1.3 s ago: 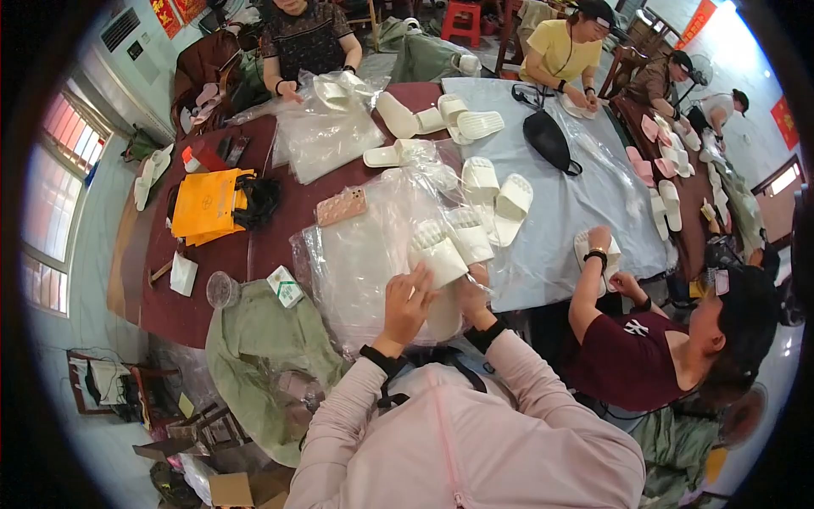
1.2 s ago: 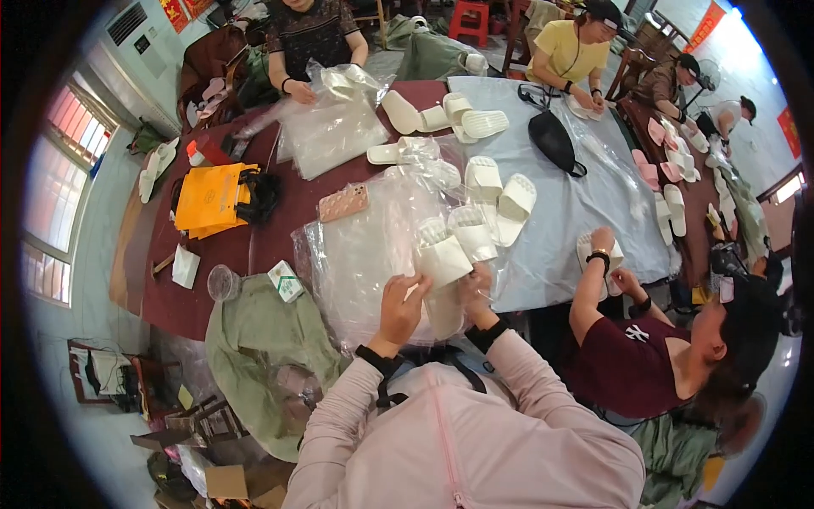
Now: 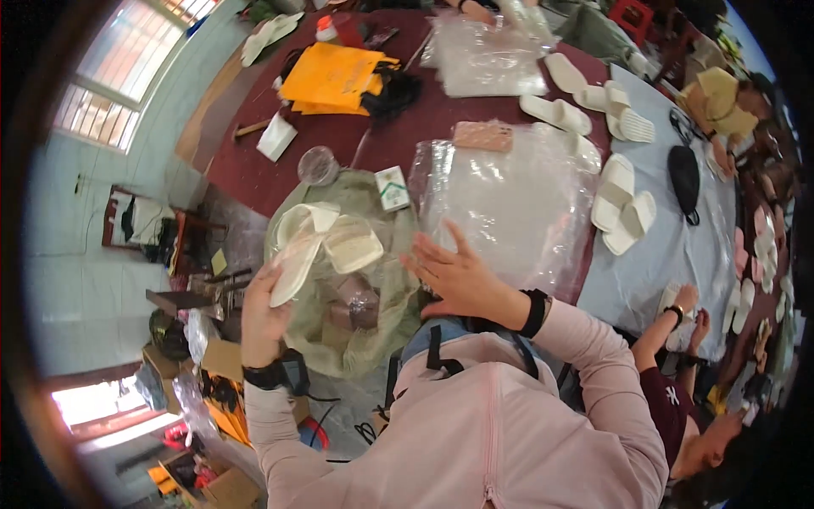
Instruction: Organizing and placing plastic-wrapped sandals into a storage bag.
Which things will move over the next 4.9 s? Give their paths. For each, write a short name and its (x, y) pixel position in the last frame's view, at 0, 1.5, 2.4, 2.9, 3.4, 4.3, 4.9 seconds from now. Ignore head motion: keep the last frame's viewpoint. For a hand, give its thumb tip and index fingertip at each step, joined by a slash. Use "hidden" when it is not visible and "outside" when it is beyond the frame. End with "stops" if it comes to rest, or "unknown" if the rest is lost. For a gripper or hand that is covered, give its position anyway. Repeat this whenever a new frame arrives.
pair of white sandals: (622, 206) (622, 206) (627, 205) (572, 281) (515, 327) (544, 309) (594, 306)
clear plastic bag: hidden hidden hidden (534, 205) (534, 205) (536, 202) (565, 210)
left hand: (279, 268)/(287, 253) (509, 274)/(529, 250) (506, 273)/(526, 256) (474, 272)/(490, 259) (485, 262)/(507, 246) (511, 238)/(530, 227) (547, 263)/(567, 243)
right hand: (420, 304)/(406, 257) (554, 242)/(557, 235) (615, 207)/(618, 209) (577, 307)/(573, 285) (509, 346)/(501, 324) (539, 313)/(535, 304) (560, 311)/(573, 300)

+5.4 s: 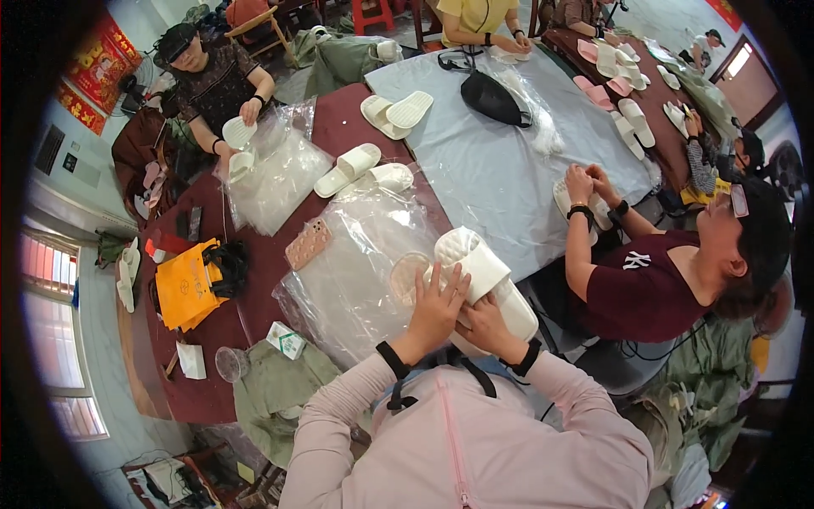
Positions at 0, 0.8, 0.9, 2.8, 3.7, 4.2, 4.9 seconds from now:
pair of white sandals: (471, 280) (399, 252) (398, 250) (326, 410) hidden hidden hidden
pair of white sandals: (580, 204) (580, 204) (580, 204) (580, 204) (580, 204) (483, 193) (491, 205)
clear plastic bag: (394, 255) (389, 242) (387, 240) (323, 408) hidden hidden hidden
left hand: (457, 304)/(466, 275) (395, 314)/(366, 284) (392, 318)/(365, 287) (367, 422)/(368, 429) (408, 336)/(410, 299) (421, 296)/(414, 271) (413, 321)/(412, 296)
right hand: (454, 323)/(457, 306) (411, 282)/(417, 257) (409, 280)/(415, 255) (430, 300)/(401, 280) (403, 270)/(394, 233) (472, 216)/(476, 205) (497, 229)/(499, 206)

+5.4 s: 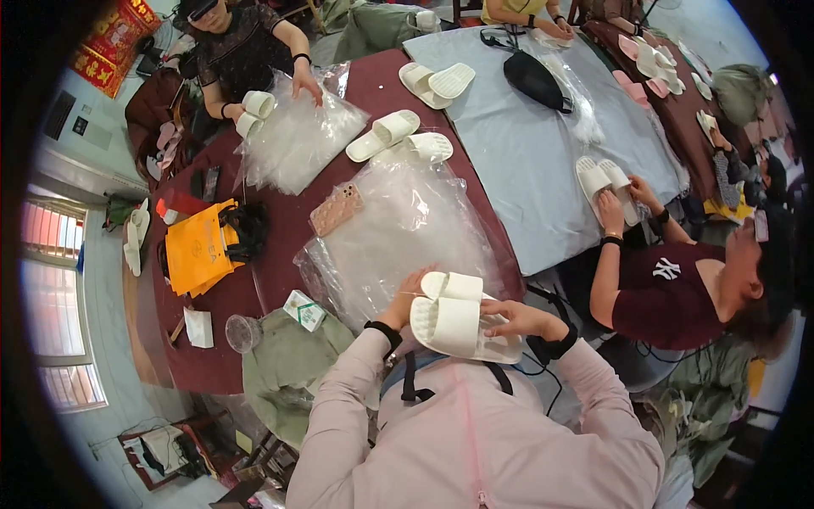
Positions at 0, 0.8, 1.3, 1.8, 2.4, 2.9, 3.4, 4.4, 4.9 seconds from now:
pair of white sandals: (460, 318) (475, 327) (492, 296) (502, 269) (483, 259) (473, 260) (456, 256) (310, 340) (312, 447)
clear plastic bag: (401, 242) (402, 243) (416, 234) (411, 236) (417, 232) (414, 235) (429, 234) (322, 353) (306, 445)
left hand: (438, 305)/(436, 277) (422, 289)/(436, 256) (425, 271)/(440, 249) (437, 271)/(446, 246) (456, 270)/(472, 247) (457, 268)/(452, 237) (465, 280)/(477, 257) (345, 416)/(335, 398) (264, 456)/(268, 448)
right hand: (487, 335)/(473, 316) (494, 342)/(483, 326) (494, 320)/(491, 300) (490, 298)/(492, 279) (473, 298)/(468, 278) (465, 304)/(461, 285) (456, 300)/(448, 280) (364, 380)/(335, 375) (413, 304)/(387, 286)

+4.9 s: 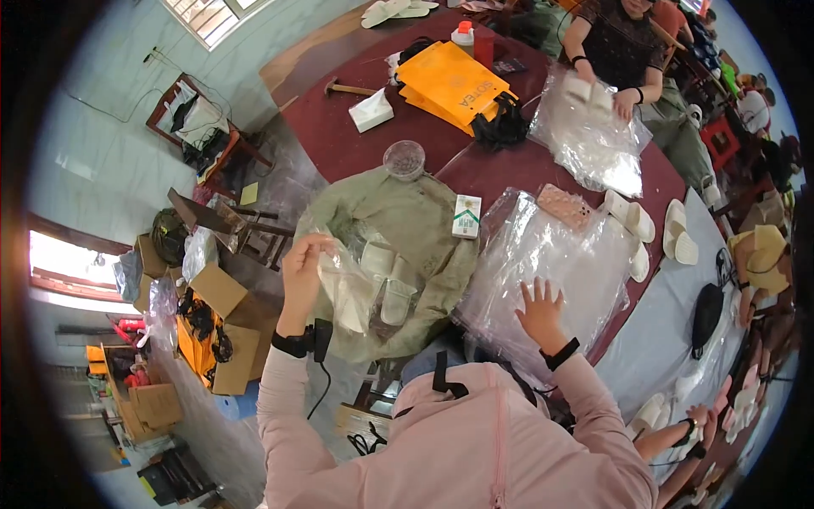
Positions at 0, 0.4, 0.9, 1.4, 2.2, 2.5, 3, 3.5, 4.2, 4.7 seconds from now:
pair of white sandals: (346, 286) (395, 248) (375, 281) (384, 274) (384, 274) (384, 274) (384, 274) (384, 274) hidden hidden
pair of white sandals: (632, 232) (632, 232) (632, 232) (632, 232) (632, 232) (632, 232) (631, 246) (699, 294) (581, 300) (576, 296)
clear plastic bag: (346, 280) (388, 255) (372, 275) (385, 270) (385, 270) (385, 270) (385, 270) (385, 270) hidden hidden
left hand: (315, 243)/(328, 244) (320, 296)/(323, 301) (410, 296)/(411, 298) (475, 307)/(472, 305) (531, 338)/(562, 323) (527, 343)/(556, 322) (529, 340)/(553, 326) (534, 339)/(558, 323) (544, 316)/(551, 301) (538, 269)/(542, 279)
right hand: (518, 314)/(524, 284) (541, 311)/(556, 282) (553, 323)/(572, 302) (533, 336)/(550, 314) (617, 312)/(620, 306) (623, 273)/(630, 256) (628, 279)/(629, 276) (687, 307)/(694, 306) (615, 331)/(605, 315) (601, 317)/(588, 313)

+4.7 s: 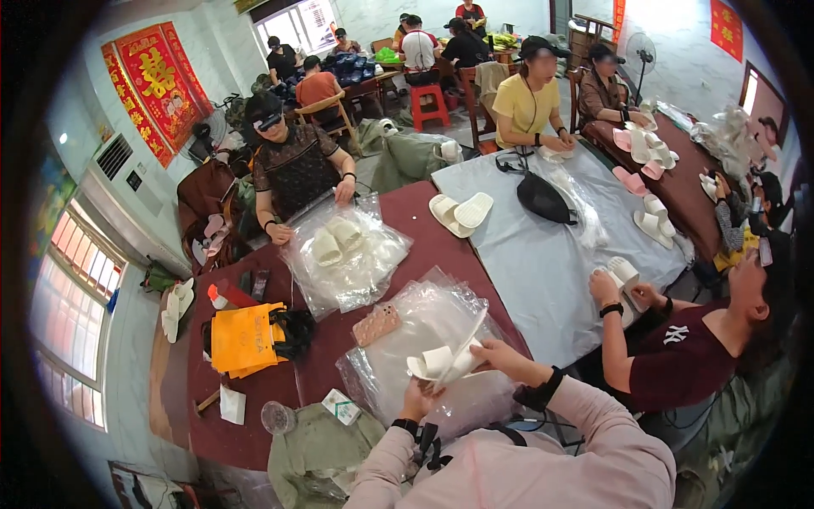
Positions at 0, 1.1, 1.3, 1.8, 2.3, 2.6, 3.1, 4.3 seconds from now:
pair of white sandals: (448, 356) (463, 359) (464, 362) (452, 374) (466, 369) (466, 373) (460, 372) (463, 384)
left hand: (417, 372)/(430, 369) (433, 375)/(438, 372) (427, 374)/(437, 372) (428, 390)/(435, 389) stops
right hand: (471, 346)/(466, 352) (475, 368)/(475, 361) (488, 363)/(479, 349) (463, 389)/(451, 385) (493, 355)/(488, 361) (493, 367)/(490, 368) (471, 385)/(459, 367) (462, 397)/(460, 381)

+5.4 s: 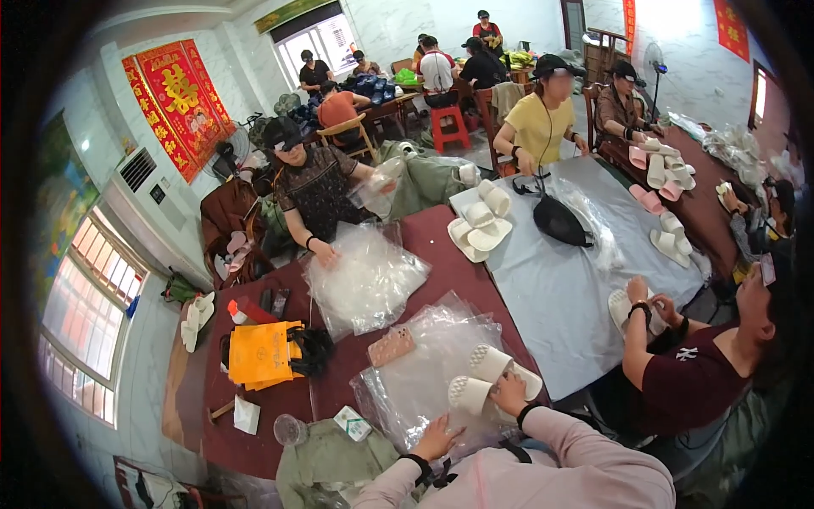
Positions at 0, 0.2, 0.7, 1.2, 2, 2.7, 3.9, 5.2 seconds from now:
pair of white sandals: (492, 383) (491, 384) (505, 395) (506, 439) (525, 418) (534, 397) (538, 395) (552, 396)
clear plastic bag: (430, 369) (430, 369) (430, 369) (440, 373) (445, 372) (454, 358) (441, 364) (468, 352)
left hand: (455, 440)/(467, 427) (458, 438)/(468, 422) (462, 442)/(461, 418) (466, 432)/(471, 414) (477, 406)/(482, 398) (489, 395)/(486, 375) (480, 401)/(484, 387) (508, 371)/(511, 367)
right hand: (492, 392)/(500, 383) (494, 386)/(499, 380) (511, 397)/(507, 390) (515, 435)/(505, 430) (530, 417)/(527, 413) (538, 400)/(537, 392) (549, 396)/(548, 391) (558, 391)/(558, 390)

